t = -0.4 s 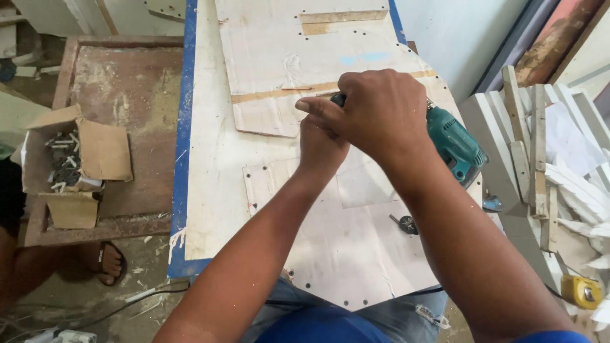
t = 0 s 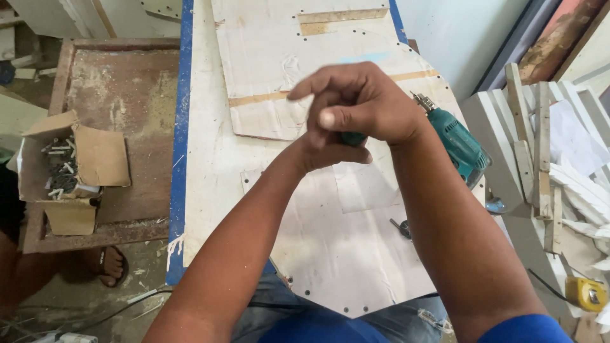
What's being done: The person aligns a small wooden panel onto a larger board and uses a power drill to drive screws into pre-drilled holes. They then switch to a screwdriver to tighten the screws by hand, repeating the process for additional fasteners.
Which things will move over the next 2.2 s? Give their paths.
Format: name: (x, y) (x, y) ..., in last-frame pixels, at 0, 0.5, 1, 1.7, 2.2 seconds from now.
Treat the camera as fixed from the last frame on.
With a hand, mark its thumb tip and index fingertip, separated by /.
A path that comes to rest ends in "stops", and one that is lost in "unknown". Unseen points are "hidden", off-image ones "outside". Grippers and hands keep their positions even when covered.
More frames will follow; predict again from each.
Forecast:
green and black screwdriver: (352, 137) (337, 129) (337, 121) (331, 130) (330, 125)
left hand: (365, 151)/(363, 121) (345, 133)/(337, 142) (339, 127)/(338, 134) (332, 134)/(333, 138) (339, 132)/(330, 141)
right hand: (322, 120)/(295, 97) (340, 48)/(324, 62) (347, 46)/(332, 44) (357, 68)/(337, 57) (334, 69)/(314, 51)

